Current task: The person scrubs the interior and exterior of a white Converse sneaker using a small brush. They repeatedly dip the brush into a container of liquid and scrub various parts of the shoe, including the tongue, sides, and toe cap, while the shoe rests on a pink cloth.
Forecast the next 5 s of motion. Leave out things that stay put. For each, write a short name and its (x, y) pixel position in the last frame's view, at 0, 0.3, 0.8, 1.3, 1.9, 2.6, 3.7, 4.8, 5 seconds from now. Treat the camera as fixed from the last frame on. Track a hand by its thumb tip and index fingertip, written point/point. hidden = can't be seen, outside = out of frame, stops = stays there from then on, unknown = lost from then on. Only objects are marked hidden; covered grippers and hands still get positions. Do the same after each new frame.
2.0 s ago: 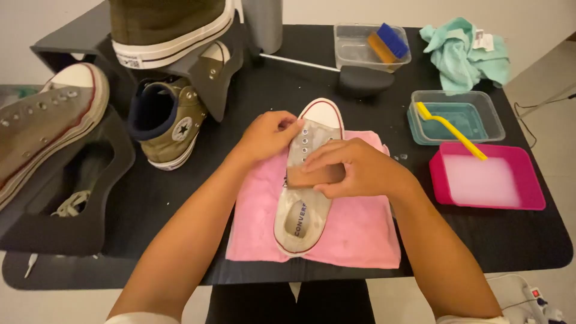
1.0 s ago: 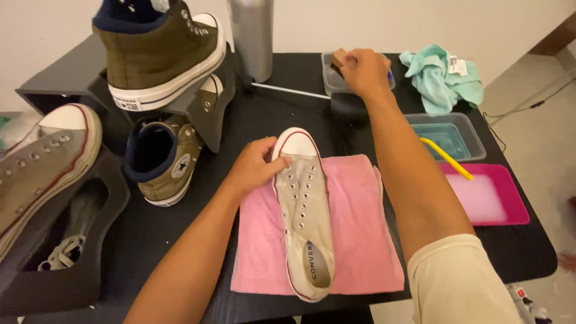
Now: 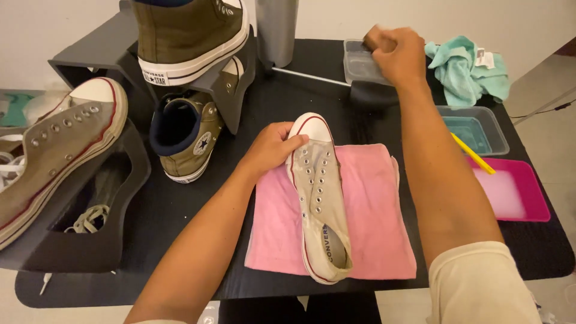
wooden brush with dark bristles: (378, 42) (369, 48) (374, 46) (320, 156) (316, 145) (342, 163) (349, 240) (312, 196) (313, 227)
left hand: (305, 138)/(297, 147) (304, 138)/(297, 146) (297, 122)/(277, 136) (298, 125)/(292, 145) (300, 125)/(291, 143) (313, 121)/(300, 144) (307, 121)/(278, 133) (297, 129)/(277, 145) (295, 131)/(277, 145)
right hand: (381, 52)/(381, 32) (377, 56)/(373, 42) (375, 51)/(383, 26) (319, 171)/(312, 149) (321, 155)/(311, 141) (348, 174)/(339, 154) (367, 247)/(328, 243) (322, 206)/(303, 194) (323, 238)/(305, 221)

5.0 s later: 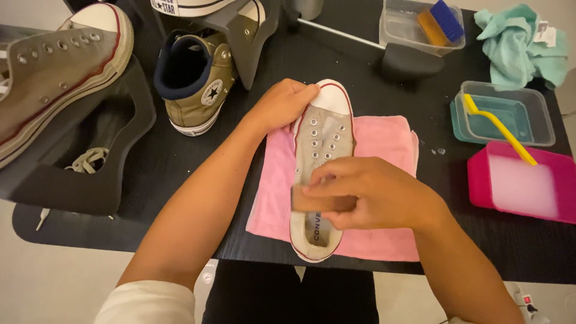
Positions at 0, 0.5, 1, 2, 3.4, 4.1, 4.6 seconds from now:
wooden brush with dark bristles: (322, 199) (322, 168) (318, 189) (354, 147) (344, 197) (344, 245) (373, 215)
left hand: (315, 92)/(293, 105) (318, 93)/(309, 116) (315, 91)/(310, 111) (318, 89)/(304, 93) (313, 146)/(297, 147) (316, 145)/(297, 148) (319, 149)/(304, 153)
right hand: (332, 213)/(314, 192) (328, 180)/(309, 171) (326, 201)/(305, 187) (360, 162)/(343, 144) (358, 219)/(334, 206) (328, 284)/(347, 223) (342, 236)/(381, 212)

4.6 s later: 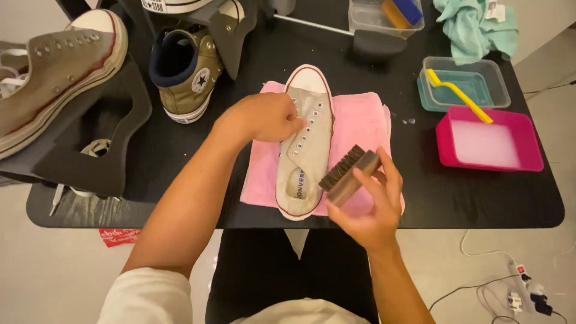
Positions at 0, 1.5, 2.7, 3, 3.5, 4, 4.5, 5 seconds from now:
white laceless Converse sneaker: (305, 144) (310, 86) (309, 83) (308, 86) (306, 87) (307, 80) stops
wooden brush with dark bristles: (349, 175) (338, 103) (318, 128) (334, 97) (326, 104) (313, 114) stops
left hand: (300, 125)/(287, 132) (285, 135)/(282, 131) (287, 136)/(289, 137) (285, 133)/(287, 138) (283, 129)/(286, 133) (283, 122)/(286, 131) (282, 119)/(286, 126) (283, 117)/(287, 126)
right hand: (325, 197)/(354, 170) (335, 138)/(336, 89) (314, 165)/(308, 124) (324, 126)/(327, 88) (318, 133)/(327, 94) (305, 143)/(319, 102) (304, 143)/(313, 107) (307, 149)/(312, 109)

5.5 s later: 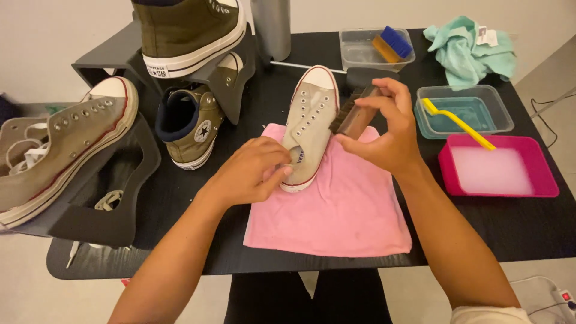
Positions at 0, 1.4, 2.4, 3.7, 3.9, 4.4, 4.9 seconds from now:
white laceless Converse sneaker: (309, 129) (326, 87) (322, 104) (327, 111) (324, 106) (337, 112) (333, 126)
wooden brush with dark bristles: (356, 113) (420, 34) (373, 67) (392, 28) (381, 64) (400, 45) (396, 76)
left hand: (288, 170)/(290, 168) (317, 11)/(349, 17) outside/(338, 51) (304, 6)/(354, 46) outside/(360, 45) (306, 27)/(370, 80) (322, 28)/(379, 85)
right hand: (337, 134)/(358, 103) (381, 109)/outside (350, 125)/(370, 33) (360, 92)/outside (364, 128)/(376, 36) (385, 81)/outside (364, 125)/(383, 30)

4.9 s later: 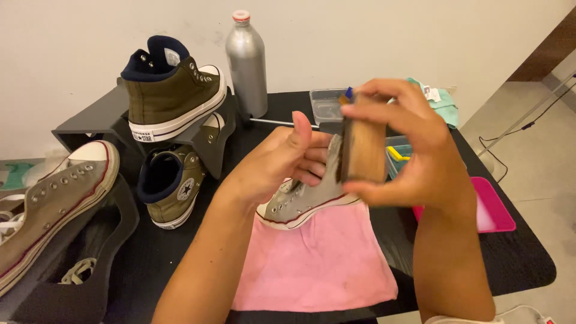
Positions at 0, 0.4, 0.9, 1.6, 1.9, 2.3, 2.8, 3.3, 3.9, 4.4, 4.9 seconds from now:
white laceless Converse sneaker: (313, 189) (318, 179) (314, 195) (299, 259) (289, 267) (289, 259) (297, 236) (297, 228) stops
wooden brush with dark bristles: (362, 147) (359, 128) (349, 153) (344, 271) (314, 259) (305, 259) (313, 172) (342, 151) (345, 149) stops
left hand: (298, 116)/(349, 148) (279, 107)/(339, 149) (290, 126)/(318, 192) (313, 285)/(326, 309) outside (290, 301)/(262, 298) (272, 247)/(264, 249) (297, 264)/(300, 249) (266, 248)/(272, 238) (319, 240)/(278, 231) (284, 246)/(284, 234)
right hand: (340, 187)/(347, 113) (356, 139)/(345, 101) (342, 155)/(340, 133) (342, 318)/(343, 251) (316, 297)/(304, 245) (310, 297)/(286, 239) (307, 199)/(307, 153) (328, 165)/(346, 134) (330, 164)/(350, 134) stops

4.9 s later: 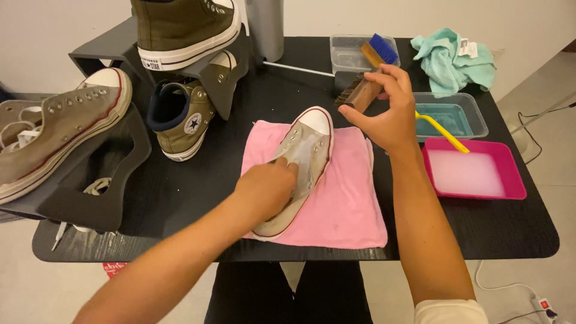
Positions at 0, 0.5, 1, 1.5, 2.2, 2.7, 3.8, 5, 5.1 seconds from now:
white laceless Converse sneaker: (296, 171) (295, 170) (288, 168) (283, 163) (279, 164) (285, 145) (300, 181) (289, 166) (290, 172)
wooden brush with dark bristles: (359, 94) (365, 91) (367, 91) (364, 94) (388, 84) (406, 81) (387, 50) (355, 30) (353, 29)
left hand: (283, 188)/(285, 177) (278, 180)/(285, 183) (288, 93)/(292, 87) (272, 143)/(270, 142) (310, 159)/(293, 176) (272, 133)/(279, 123) (314, 134)/(318, 163) (300, 152)/(313, 175) (300, 160)/(313, 176)
right hand: (340, 108)/(365, 77) (344, 106)/(371, 75) (347, 107)/(373, 75) (344, 108)/(370, 78) (368, 93)/(396, 66) (386, 84)/(420, 63) (366, 58)/(397, 33) (344, 40)/(353, 22) (341, 39)/(351, 22)

